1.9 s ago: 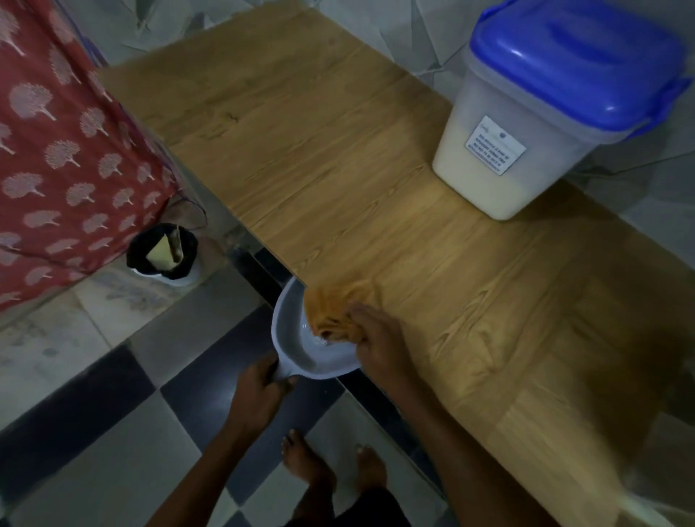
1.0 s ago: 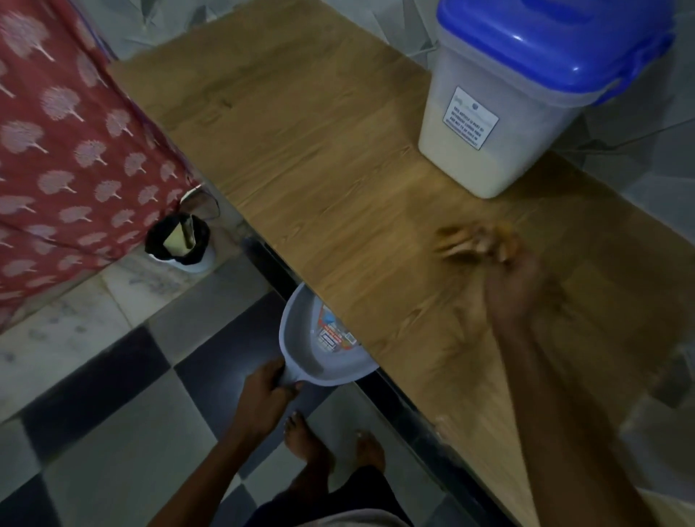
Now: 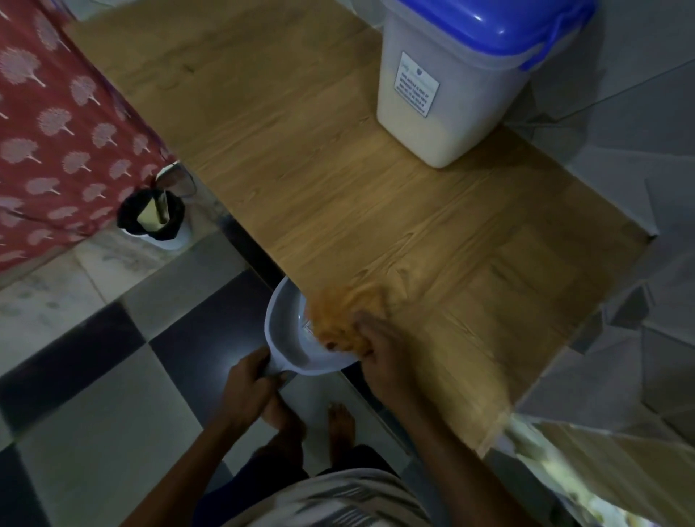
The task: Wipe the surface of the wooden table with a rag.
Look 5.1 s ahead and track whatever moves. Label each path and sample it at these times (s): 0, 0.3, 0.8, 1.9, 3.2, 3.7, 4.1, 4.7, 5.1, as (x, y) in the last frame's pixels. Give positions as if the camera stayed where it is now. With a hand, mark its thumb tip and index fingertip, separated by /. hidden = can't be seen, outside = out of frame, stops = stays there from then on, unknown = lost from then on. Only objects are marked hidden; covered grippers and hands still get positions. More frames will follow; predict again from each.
orange rag: (343, 315) (465, 348) (352, 297) (371, 291) (333, 272) (420, 232) (251, 268) (127, 197) (92, 147)
pale blue plastic dustpan: (304, 331) (315, 345) (305, 336) (312, 330) (305, 322) (300, 322) (255, 313) (119, 244) (67, 190)
left hand: (285, 376)/(286, 368) (293, 392)/(293, 386) (287, 381)/(287, 378) (295, 370)/(293, 367) (283, 362)/(289, 352) (281, 358)/(281, 352) (235, 358)/(237, 346) (92, 287)/(95, 288) (48, 225)/(47, 224)
right hand: (366, 331)/(351, 316) (451, 379)/(458, 358) (361, 314)/(366, 291) (386, 294)/(382, 286) (317, 297)/(316, 283) (414, 232)/(420, 229) (260, 285)/(253, 278) (130, 206)/(130, 201) (93, 149)/(97, 147)

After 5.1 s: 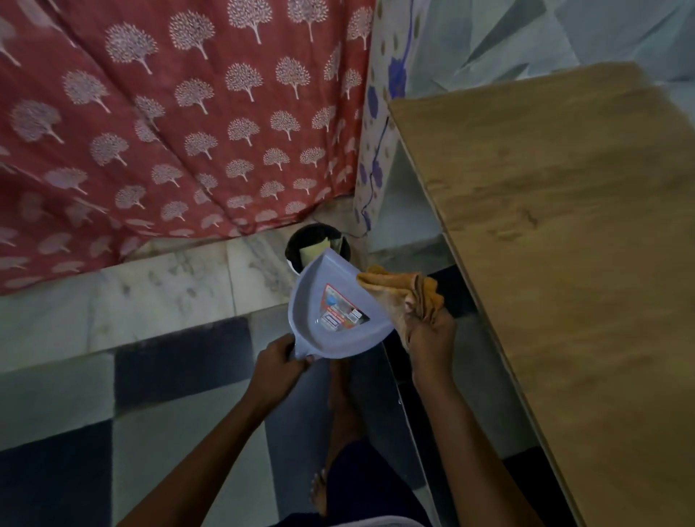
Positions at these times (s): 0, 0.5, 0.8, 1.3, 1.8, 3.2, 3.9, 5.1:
orange rag: (403, 296) (347, 228) (340, 230) (349, 227) (355, 236) (334, 229) (329, 140) (535, 166)
pale blue plastic dustpan: (335, 311) (298, 241) (300, 237) (309, 236) (324, 252) (318, 250) (325, 263) (325, 263)
left hand: (309, 358)/(309, 357) (289, 257)/(288, 254) (291, 253)/(288, 238) (290, 243)/(291, 236) (302, 252)/(301, 254) (297, 248)/(294, 243) (316, 110)/(321, 126) (535, 136)/(537, 134)
right hand: (405, 302)/(406, 295) (349, 227)/(356, 225) (341, 231)/(344, 228) (350, 231)/(359, 229) (355, 239)/(365, 237) (336, 234)/(336, 228) (343, 172)/(340, 139) (551, 179)/(558, 177)

